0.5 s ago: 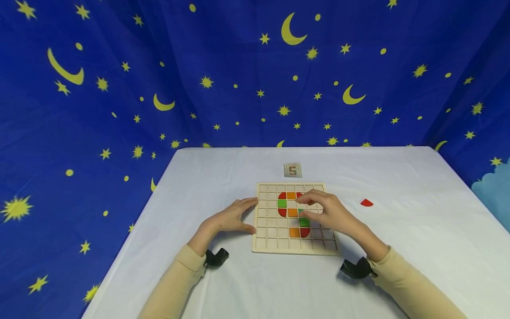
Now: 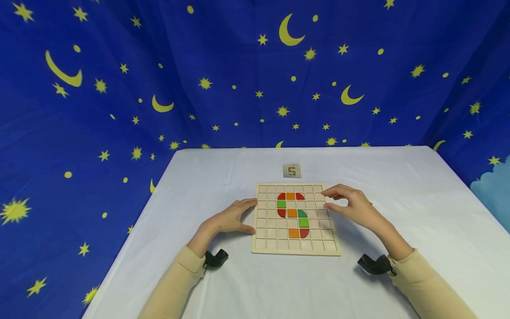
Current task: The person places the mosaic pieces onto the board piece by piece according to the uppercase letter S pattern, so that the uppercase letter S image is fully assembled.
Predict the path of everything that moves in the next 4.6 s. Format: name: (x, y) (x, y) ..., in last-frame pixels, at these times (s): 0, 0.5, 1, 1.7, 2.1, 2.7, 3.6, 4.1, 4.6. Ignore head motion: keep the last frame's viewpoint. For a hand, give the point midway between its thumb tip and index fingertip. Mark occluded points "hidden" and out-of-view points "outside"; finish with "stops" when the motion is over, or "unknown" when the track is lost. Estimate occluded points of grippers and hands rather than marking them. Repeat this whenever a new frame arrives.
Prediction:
red quarter-circle mosaic piece: (365, 203) (365, 203) (366, 203) (359, 205) (355, 206) (351, 191) (286, 218) (282, 231) (282, 232)
right hand: (322, 201) (357, 189) (363, 195) (355, 202) (352, 206) (348, 192) (283, 219) (278, 232) (277, 235)

